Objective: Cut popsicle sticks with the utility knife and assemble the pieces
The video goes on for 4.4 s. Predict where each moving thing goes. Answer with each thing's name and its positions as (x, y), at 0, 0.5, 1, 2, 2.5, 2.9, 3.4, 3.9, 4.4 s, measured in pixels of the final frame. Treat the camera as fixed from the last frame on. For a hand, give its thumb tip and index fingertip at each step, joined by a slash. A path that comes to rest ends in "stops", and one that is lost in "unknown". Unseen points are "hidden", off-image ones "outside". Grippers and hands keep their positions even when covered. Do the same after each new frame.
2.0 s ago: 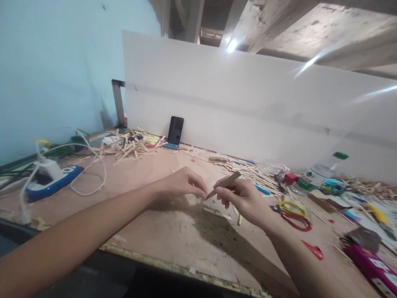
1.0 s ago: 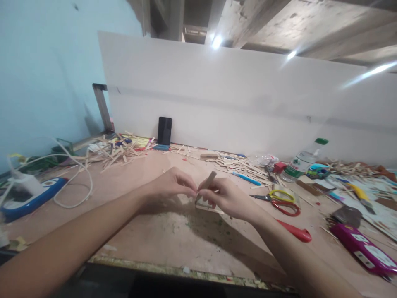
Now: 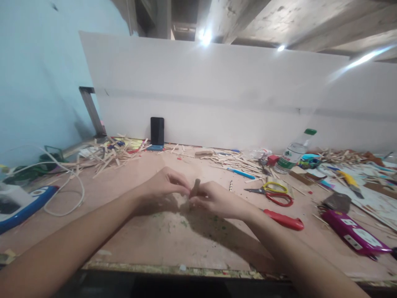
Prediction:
slim grey-tan utility knife: (194, 192) (199, 183) (201, 181) (199, 187) (200, 189) (202, 188) (200, 192) (208, 192) (215, 175)
thin popsicle stick piece: hidden hidden hidden hidden hidden hidden hidden (194, 198) (195, 178)
left hand: (190, 194)/(189, 195) (190, 195)/(190, 195) (190, 195)/(190, 196) (194, 200)/(192, 199) (192, 199)/(193, 198) (191, 198)/(192, 199) (192, 200)/(193, 201) (193, 199)/(191, 199) (194, 184)/(189, 184)
right hand: (196, 197)/(194, 202) (194, 190)/(192, 197) (194, 188)/(192, 195) (196, 197)/(196, 203) (196, 197)/(197, 203) (197, 196)/(197, 202) (199, 200)/(195, 208) (206, 200)/(196, 205) (202, 176)/(197, 179)

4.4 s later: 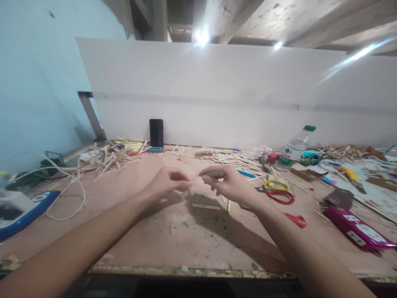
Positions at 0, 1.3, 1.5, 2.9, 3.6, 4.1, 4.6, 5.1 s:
slim grey-tan utility knife: (214, 175) (209, 179) (207, 181) (199, 192) (193, 196) (191, 199) (195, 196) (191, 199)
thin popsicle stick piece: (195, 179) (189, 195) (192, 196) hidden hidden hidden hidden hidden
left hand: (193, 185)/(189, 185) (186, 189)/(189, 194) (189, 188)/(191, 192) (186, 198)/(184, 205) (188, 203)/(187, 203) (189, 205)/(187, 206) (189, 210)/(184, 209) (187, 212)/(184, 210)
right hand: (201, 177)/(197, 180) (201, 178)/(205, 181) (200, 181)/(201, 175) (192, 187)/(194, 195) (190, 193)/(194, 194) (186, 196)/(191, 200) (186, 192)/(199, 197) (179, 194)/(197, 201)

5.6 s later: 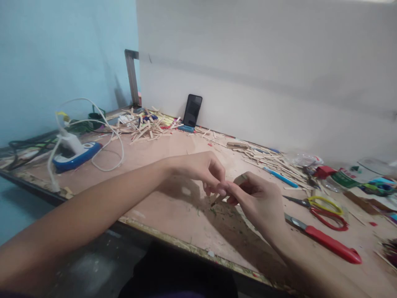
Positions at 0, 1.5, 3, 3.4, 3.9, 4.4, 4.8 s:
slim grey-tan utility knife: (228, 191) (234, 188) (244, 186) (240, 189) (239, 189) (238, 189) (241, 182)
thin popsicle stick piece: hidden hidden (220, 200) (218, 200) (219, 197) (218, 197) (217, 184)
left hand: (228, 199)/(222, 195) (227, 198)/(222, 195) (206, 189)/(206, 194) (203, 191)/(205, 197) (203, 191)/(204, 196) (202, 192)/(204, 196) (201, 184)/(200, 187)
right hand: (218, 182)/(233, 196) (235, 181)/(230, 188) (234, 181)/(244, 188) (230, 186)/(240, 195) (228, 189)/(234, 196) (228, 187)/(234, 196) (232, 180)/(238, 188)

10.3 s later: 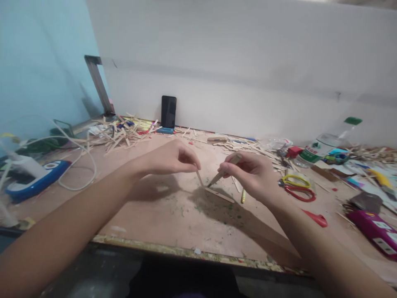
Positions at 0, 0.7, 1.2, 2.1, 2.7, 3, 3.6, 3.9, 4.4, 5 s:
slim grey-tan utility knife: (224, 171) (218, 177) (216, 181) (205, 189) (212, 190) (214, 189) (224, 186) (237, 171) hidden hidden
thin popsicle stick piece: (200, 178) (200, 188) (198, 196) (196, 196) (205, 199) (208, 203) (207, 202) (206, 193) (204, 171) (204, 171)
left hand: (198, 171)/(198, 174) (204, 181)/(198, 188) (210, 191)/(206, 194) (211, 190)/(205, 193) (207, 193)/(203, 198) (204, 197)/(200, 200) (196, 198)/(202, 199) (194, 193)/(192, 198) (201, 174)/(200, 180) (200, 174)/(197, 180)
right hand: (218, 165)/(224, 174) (218, 164)/(224, 174) (217, 169)/(226, 177) (214, 181)/(213, 180) (215, 180)/(217, 185) (215, 178)/(219, 184) (215, 171)/(228, 181) (219, 169)/(223, 171) (216, 176)/(208, 177) (212, 168)/(210, 172)

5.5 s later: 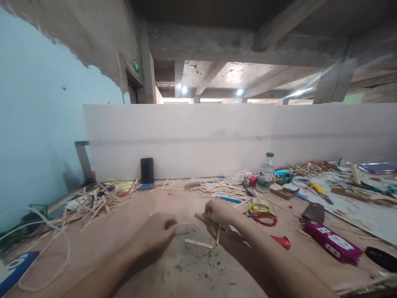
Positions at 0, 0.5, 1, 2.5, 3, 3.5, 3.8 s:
thin popsicle stick piece: (185, 223) (191, 226) (184, 233) (180, 218) (178, 216) (175, 214) (180, 211)
left hand: (178, 227)/(176, 235) (183, 228)/(188, 231) (174, 233)/(174, 238) (172, 224)/(172, 223) unknown
right hand: (204, 217)/(205, 213) (201, 220)/(202, 215) (195, 217)/(197, 213) (192, 227)/(191, 227) unknown

